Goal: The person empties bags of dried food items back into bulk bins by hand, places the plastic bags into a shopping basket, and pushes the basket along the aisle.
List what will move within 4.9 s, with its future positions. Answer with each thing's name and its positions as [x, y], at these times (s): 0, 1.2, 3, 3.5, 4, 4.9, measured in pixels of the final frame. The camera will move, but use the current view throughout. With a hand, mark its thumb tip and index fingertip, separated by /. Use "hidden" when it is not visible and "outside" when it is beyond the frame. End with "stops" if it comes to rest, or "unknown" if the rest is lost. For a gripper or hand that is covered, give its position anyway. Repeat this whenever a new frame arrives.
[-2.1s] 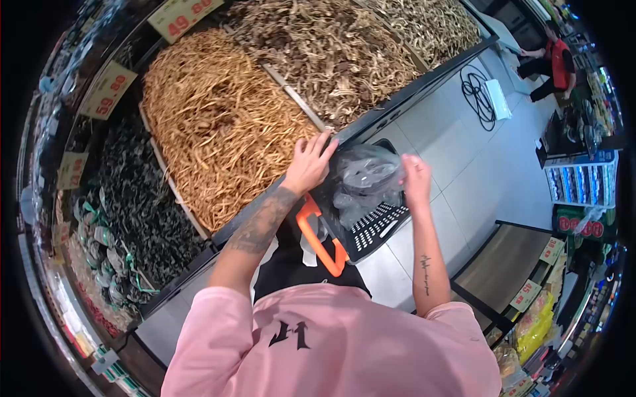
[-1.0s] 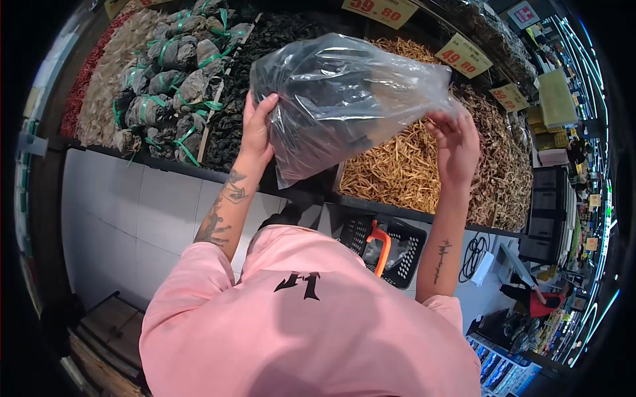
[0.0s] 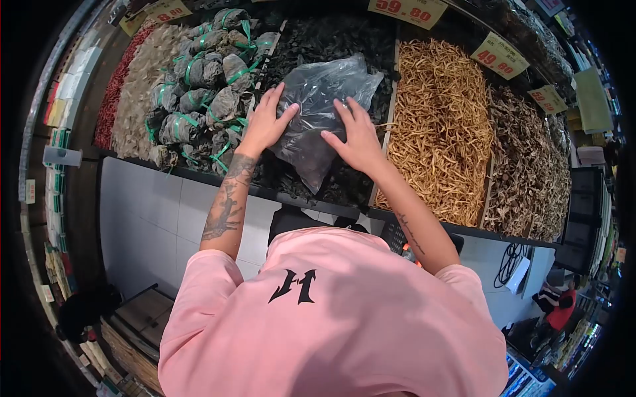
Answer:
clear plastic bag: [318, 114] [315, 97] hidden [385, 19] [438, 26] [322, 45]
left hand: [290, 108]/[274, 84] [251, 98]/[239, 109] unknown
right hand: [326, 140]/[340, 108] [334, 150]/[326, 152] unknown

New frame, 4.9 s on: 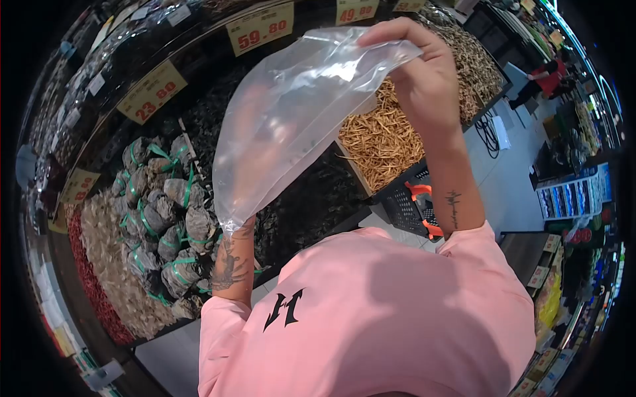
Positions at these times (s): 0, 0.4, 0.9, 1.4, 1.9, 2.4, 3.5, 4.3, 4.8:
clear plastic bag: [293, 114] [395, 131] [480, 174] [505, 170] [457, 184] [456, 187] hidden hidden hidden
black shopping basket with orange handle: [415, 201] [415, 201] [415, 201] [415, 201] [415, 201] [438, 193] [389, 240] [365, 244] [344, 266]
left hand: [282, 144]/[243, 110] [364, 165]/[357, 130] [426, 179]/[430, 145] [471, 189]/[478, 174] [418, 213]/[415, 205] [348, 264]/[338, 272] [322, 353]/[325, 353] [292, 358]/[288, 356] [263, 371]/[260, 369]
right hand: [388, 50]/[364, 40] [383, 169]/[382, 135] [440, 169]/[444, 151] [465, 177]/[469, 163] [445, 193]/[451, 189] [427, 190]/[418, 201] [377, 242]/[372, 258] [336, 261]/[327, 267] [326, 271]/[324, 285]

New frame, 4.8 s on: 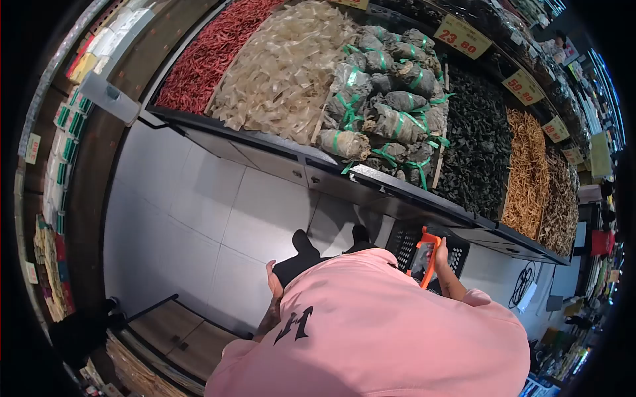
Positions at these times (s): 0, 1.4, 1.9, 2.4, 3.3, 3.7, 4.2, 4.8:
black shopping basket with orange handle: [425, 254] [358, 219] [351, 221] [305, 201] [253, 213] [220, 233] [170, 211] [130, 189]
left hand: [285, 269]/[280, 265] [218, 229]/[217, 224] [195, 198]/[196, 194] [180, 181]/[180, 182] [190, 199]/[199, 190] [180, 251]/[188, 246] [156, 258]/[159, 247] [131, 229]/[131, 226]
right hand: [444, 237]/[427, 247] [359, 193]/[351, 209] [351, 202]/[348, 209] [299, 206]/[305, 206] [217, 218]/[226, 214] [183, 256]/[190, 252] [158, 261]/[162, 252] [182, 264]/[188, 265]

